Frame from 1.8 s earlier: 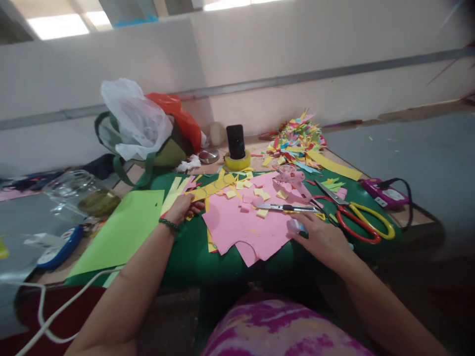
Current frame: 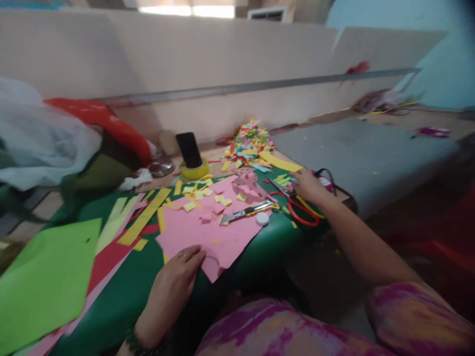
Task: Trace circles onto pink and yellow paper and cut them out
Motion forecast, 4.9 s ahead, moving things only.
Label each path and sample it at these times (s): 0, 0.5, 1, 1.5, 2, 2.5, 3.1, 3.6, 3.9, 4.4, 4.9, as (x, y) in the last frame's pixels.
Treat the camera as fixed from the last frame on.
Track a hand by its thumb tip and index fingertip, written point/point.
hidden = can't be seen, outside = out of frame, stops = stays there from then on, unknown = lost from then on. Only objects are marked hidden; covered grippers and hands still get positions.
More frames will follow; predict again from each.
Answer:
light blue pen: (315, 193) (305, 190) stops
small round clear bead container: hidden hidden hidden hidden hidden hidden hidden hidden hidden (213, 221) (234, 225)
left hand: (193, 264)/(207, 253) (187, 272)/(197, 267) (187, 273)/(197, 271) (189, 271)/(195, 272) (171, 266)/(181, 266) (212, 264)/(224, 259) (199, 281)/(215, 265) (197, 283)/(216, 265) (206, 281)/(217, 265) (202, 240)/(198, 220) (199, 278)/(207, 266)
right hand: (292, 182)/(287, 178) (225, 253)/(217, 243) (222, 324)/(209, 332) (217, 257)/(214, 260) (239, 238)/(234, 241) (245, 229)/(243, 231) (239, 165)/(247, 167) unknown

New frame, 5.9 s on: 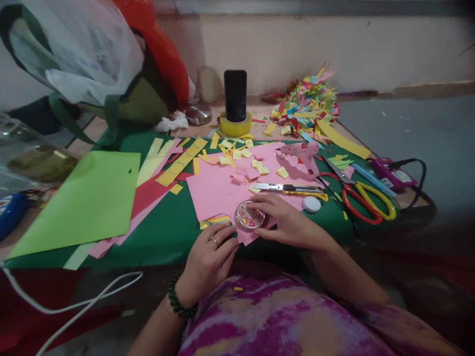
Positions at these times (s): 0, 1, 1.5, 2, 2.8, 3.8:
left hand: (235, 244)/(240, 243) (226, 227)/(244, 221) (226, 229)/(245, 222) (210, 229)/(234, 215) (223, 225)/(245, 211) (246, 226)/(257, 223)
right hand: (254, 231)/(244, 208) (258, 222)/(246, 209) (259, 224)/(248, 207) (257, 227)/(249, 206) (255, 230)/(247, 208) (371, 172)/(362, 173)

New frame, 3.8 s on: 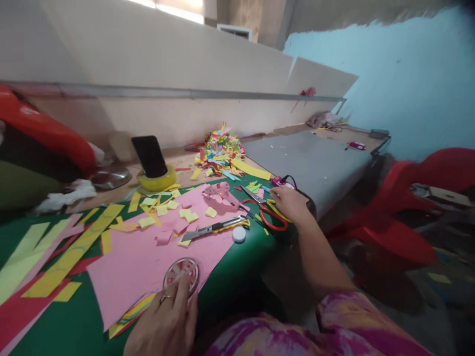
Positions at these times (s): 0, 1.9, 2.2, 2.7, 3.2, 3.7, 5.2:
light blue pen: hidden hidden (183, 249) (156, 275) (162, 260) (163, 255) (178, 245)
small round clear bead container: (182, 276) (183, 282) (187, 278) (190, 286) (186, 282) stops
left hand: (178, 297)/(194, 283) (194, 301)/(191, 306) (203, 299)/(200, 275) (208, 295)/(201, 279) (205, 294)/(196, 276) (206, 293)/(197, 274) (200, 293)/(196, 275)

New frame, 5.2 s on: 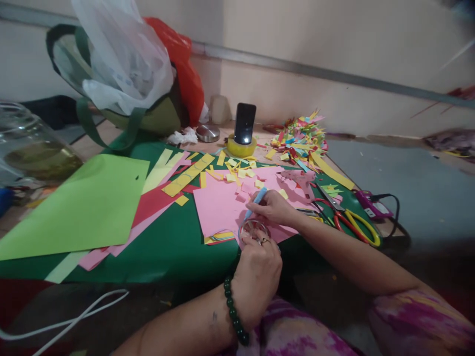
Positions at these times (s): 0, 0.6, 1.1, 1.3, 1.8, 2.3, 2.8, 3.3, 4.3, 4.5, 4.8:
light blue pen: (255, 204) (249, 204) (263, 199) (249, 205) (261, 204) (264, 204) (290, 258) (275, 265) (250, 269) (267, 276) (294, 241)
left hand: (267, 250)/(262, 235) (267, 241)/(259, 235) (266, 246)/(261, 235) (267, 248)/(260, 240) (266, 234)/(257, 243) (267, 235)/(258, 242) (269, 225)/(255, 237) (270, 224)/(254, 236) (272, 223)/(255, 235) stops
right hand: (243, 205)/(254, 212) (241, 206)/(246, 209) (252, 203)/(255, 205) (242, 209)/(248, 214) (251, 205)/(254, 211) (256, 206)/(258, 209) (282, 249)/(277, 252) (263, 260)/(261, 263) (246, 257)/(245, 262) (258, 265)/(254, 270) (281, 238)/(283, 246)

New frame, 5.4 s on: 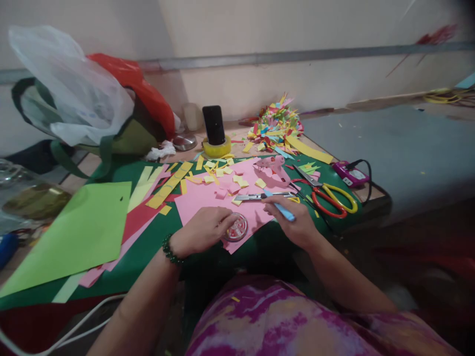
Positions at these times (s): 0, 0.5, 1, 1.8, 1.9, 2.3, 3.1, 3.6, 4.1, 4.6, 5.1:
light blue pen: (281, 209) (275, 189) (228, 236) (263, 202) (263, 202) (267, 204) (266, 204) (267, 200) (265, 202) (264, 202) (294, 193)
small round clear bead container: (235, 226) (213, 242) (222, 251) (255, 211) (254, 212) (257, 214) (256, 214) (255, 209) stops
yellow and silver utility knife: (263, 197) (262, 186) (272, 187) stops
small blue pen cap: hidden (200, 236) (212, 236) (242, 247) (243, 247) (245, 242) (246, 243) (246, 242) (246, 242) (246, 241) hidden
left hand: (238, 215)/(230, 229) (203, 235)/(208, 246) (212, 237)/(218, 236) (243, 247)/(246, 245) (243, 246)/(244, 244) (246, 241)/(245, 241) (246, 243)/(245, 244) (247, 243)/(246, 243) (247, 242)/(246, 246) (246, 241)/(245, 244) (256, 223)/(251, 229)
right hand: (268, 204)/(262, 202) (271, 192)/(264, 185) (218, 276)/(213, 240) (254, 224)/(251, 200) (255, 221)/(253, 201) (258, 223)/(255, 202) (259, 226)/(255, 205) (259, 218)/(256, 203) (257, 220)/(255, 203) (257, 221)/(255, 204) (279, 200)/(278, 191)

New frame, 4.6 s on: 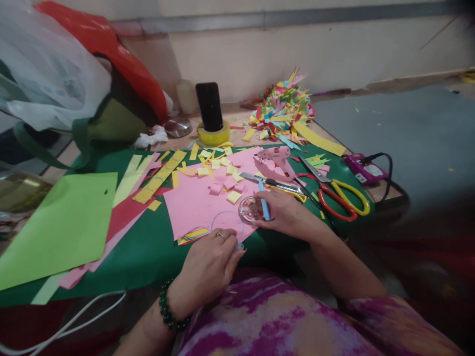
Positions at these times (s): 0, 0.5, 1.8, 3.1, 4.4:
light blue pen: (263, 200) (299, 194) (234, 195) (284, 227) (322, 206)
left hand: (240, 247)/(239, 248) (252, 226)/(247, 231) (264, 231)/(256, 218) (262, 218)/(253, 223) (261, 222)/(246, 228)
right hand: (254, 221)/(252, 202) (281, 202)/(280, 191) (226, 196)/(239, 200) (273, 216)/(276, 228) (303, 203)/(300, 195)

